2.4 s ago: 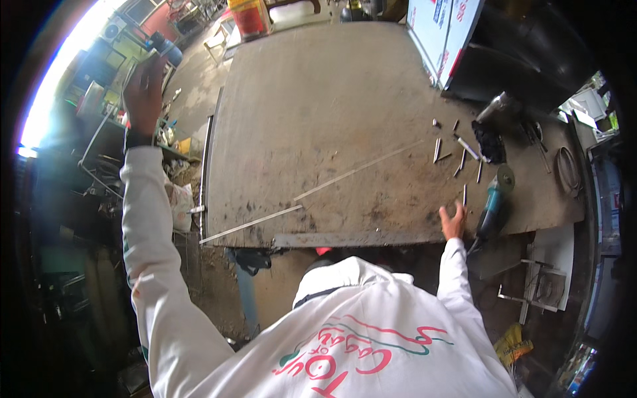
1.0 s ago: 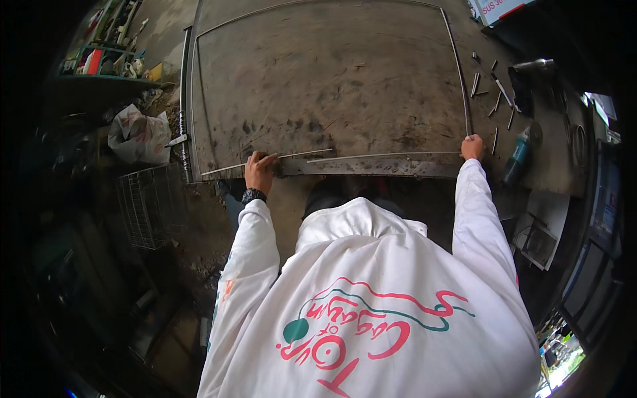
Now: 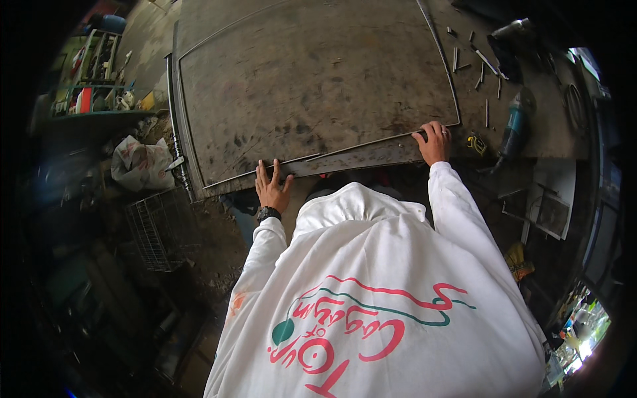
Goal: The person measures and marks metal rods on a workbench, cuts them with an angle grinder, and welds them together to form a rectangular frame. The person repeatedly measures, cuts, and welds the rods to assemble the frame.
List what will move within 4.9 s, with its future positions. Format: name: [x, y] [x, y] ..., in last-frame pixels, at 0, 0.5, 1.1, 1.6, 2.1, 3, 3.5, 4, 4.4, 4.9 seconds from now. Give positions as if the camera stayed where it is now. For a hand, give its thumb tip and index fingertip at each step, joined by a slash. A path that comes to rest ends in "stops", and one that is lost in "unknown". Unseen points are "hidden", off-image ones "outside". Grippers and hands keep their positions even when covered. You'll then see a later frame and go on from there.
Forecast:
bent rectangular metal rod frame: [320, 155] [316, 157] [304, 160] [314, 157] [308, 157] [312, 166] stops
yellow and black tape measure: [477, 144] [477, 144] [477, 144] [477, 144] [477, 144] [372, 176] [297, 154] [259, 163] [256, 170] [459, 135]
left hand: [291, 177]/[276, 159] [286, 176]/[275, 160] [283, 173]/[275, 161] [287, 171]/[274, 161] [284, 171]/[272, 161] [357, 168]/[361, 167] [235, 175]/[230, 169] [216, 181]/[202, 181] [214, 186]/[205, 185] [191, 198]/[187, 195]
right hand: [415, 133]/[423, 130] [410, 144]/[421, 144] [410, 143]/[420, 143] [412, 144]/[422, 143] [409, 142]/[420, 143] [366, 188]/[363, 167] [293, 166]/[298, 150] [251, 173]/[259, 156] [251, 180]/[264, 163] [453, 148]/[453, 136]

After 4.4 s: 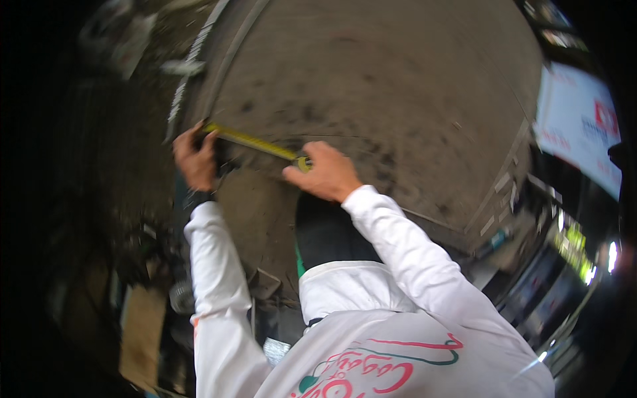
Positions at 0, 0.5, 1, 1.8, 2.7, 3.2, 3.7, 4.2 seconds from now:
bent rectangular metal rod frame: [317, 159] [317, 159] [317, 159] [317, 159] [317, 159] [302, 164] [307, 155] [293, 153]
yellow and black tape measure: [304, 161] [472, 241] [473, 238] [477, 239] [455, 232] [476, 240] stops
left hand: [213, 131]/[201, 121] [162, 122]/[158, 113] [156, 104]/[148, 96] [153, 110]/[147, 99] [149, 113]/[144, 103] [172, 116]/[166, 112] [184, 118]/[177, 114] [181, 118]/[175, 113]
right hand: [292, 171]/[310, 153] [460, 243]/[463, 231] [469, 239]/[474, 229] [469, 238]/[475, 233] [472, 240]/[490, 235] [374, 210]/[381, 204] [371, 192]/[372, 194] [367, 192]/[370, 190]

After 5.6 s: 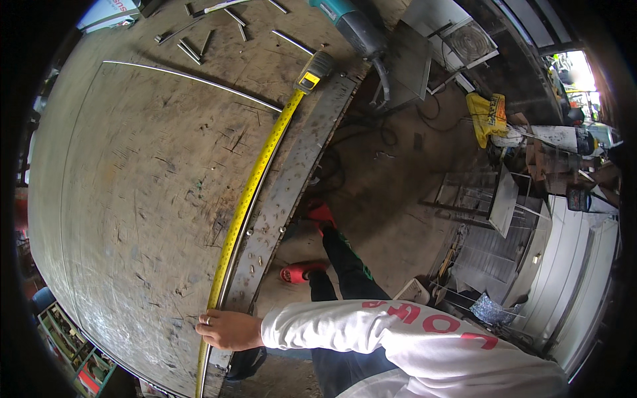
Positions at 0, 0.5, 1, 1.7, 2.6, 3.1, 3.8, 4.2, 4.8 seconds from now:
bent rectangular metal rod frame: [217, 310] [217, 313] [212, 313] [214, 310] [212, 317] [209, 320] [212, 325] [226, 324] [226, 319]
yellow and black tape measure: [315, 73] [314, 71] [322, 62] [313, 64] [305, 69] [294, 72] [306, 71] [349, 52] [316, 75]
right hand: [214, 339]/[211, 333] [213, 343]/[210, 335] [221, 340]/[215, 333] [221, 339]/[220, 332] [216, 344]/[216, 340] [209, 350]/[211, 343] [211, 350]/[205, 340] [218, 335]/[221, 329] [220, 326]/[218, 325]

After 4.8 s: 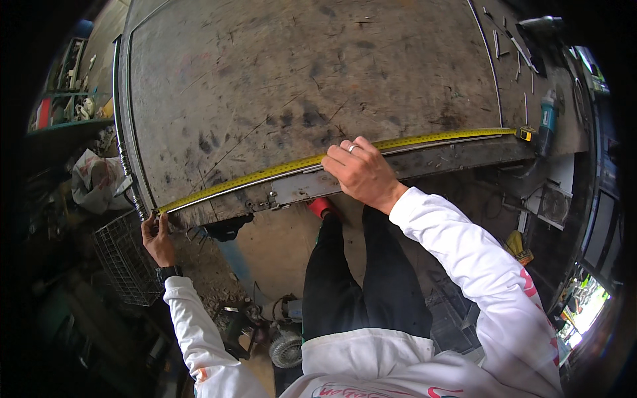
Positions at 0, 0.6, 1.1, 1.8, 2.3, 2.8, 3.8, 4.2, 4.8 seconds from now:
bent rectangular metal rod frame: [317, 168] [286, 171] [278, 164] [304, 170] [313, 166] [318, 167] [305, 173] [314, 167] [300, 164]
yellow and black tape measure: [525, 134] [517, 132] [513, 127] [524, 133] [525, 134] [527, 139] [524, 130] [519, 126] [508, 125]
left hand: [162, 214]/[157, 214] [155, 212]/[151, 212] [149, 212]/[145, 212] [159, 214]/[155, 214] [163, 212]/[159, 212] [166, 206]/[158, 204] [146, 216]/[153, 211] [134, 225]/[153, 210] [128, 231]/[147, 210]
right hand: [334, 165]/[331, 163] [311, 171]/[317, 169] [286, 179]/[302, 175] [319, 164]/[320, 166] [331, 160]/[330, 166] [338, 163]/[337, 164] [505, 129]/[516, 121] [511, 121]/[515, 113] [510, 110]/[511, 112]

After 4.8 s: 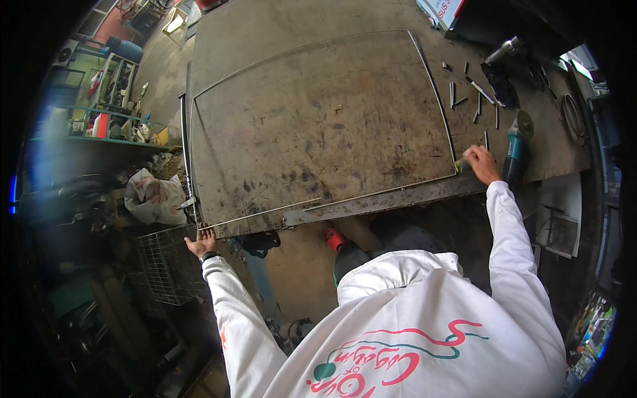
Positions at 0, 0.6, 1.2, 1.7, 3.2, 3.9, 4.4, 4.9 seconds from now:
bent rectangular metal rod frame: [314, 204] [312, 204] [217, 176] [173, 189] [350, 211] [328, 196] [322, 200] [325, 208]
yellow and black tape measure: [462, 164] [468, 167] [473, 169] stops
left hand: [184, 233]/[201, 222] [167, 240]/[176, 236] [79, 251]/[64, 205] [123, 202]/[129, 174] [306, 215]/[308, 207] [254, 212]/[249, 210] [256, 219]/[249, 214] [265, 219]/[257, 212]
right hand: [470, 150]/[475, 151] [458, 147]/[469, 136] [94, 171]/[98, 119] [65, 233]/[99, 159] unknown

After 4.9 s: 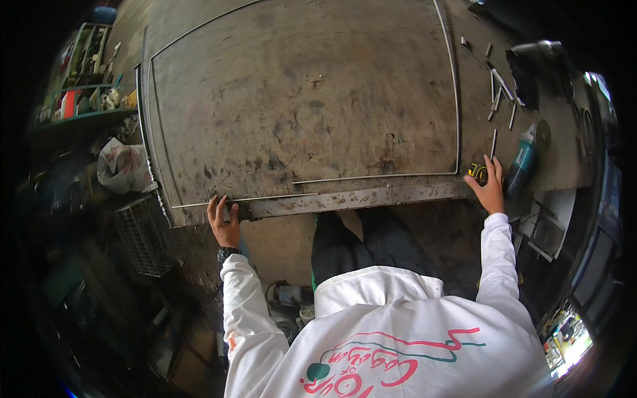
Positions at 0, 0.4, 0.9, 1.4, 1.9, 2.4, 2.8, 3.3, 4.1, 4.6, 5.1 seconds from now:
bent rectangular metal rod frame: [299, 189] [306, 187] [306, 187] [306, 187] [323, 184] [317, 188] [264, 187] stops
yellow and black tape measure: [478, 173] [420, 211] [299, 272] [278, 261] [371, 195] [401, 203] [293, 241] [216, 216] [215, 200] [426, 173] [473, 163]
left hand: [232, 205]/[223, 198] [335, 226]/[333, 202] [310, 246]/[320, 237] [279, 245]/[286, 235] [244, 203]/[240, 198] [241, 206]/[236, 199] [297, 241]/[299, 231] [181, 219]/[182, 213] [191, 206]/[180, 204] [176, 207]/[171, 204] [160, 205]/[157, 204]
right hand: [468, 177]/[487, 154] [411, 219]/[426, 182] [314, 269]/[333, 235] [290, 270]/[295, 255] [373, 197]/[394, 173] [398, 205]/[418, 187] [299, 258]/[306, 228] [246, 212]/[255, 191] [216, 208]/[235, 193] [407, 190]/[417, 172] [469, 172]/[477, 162]

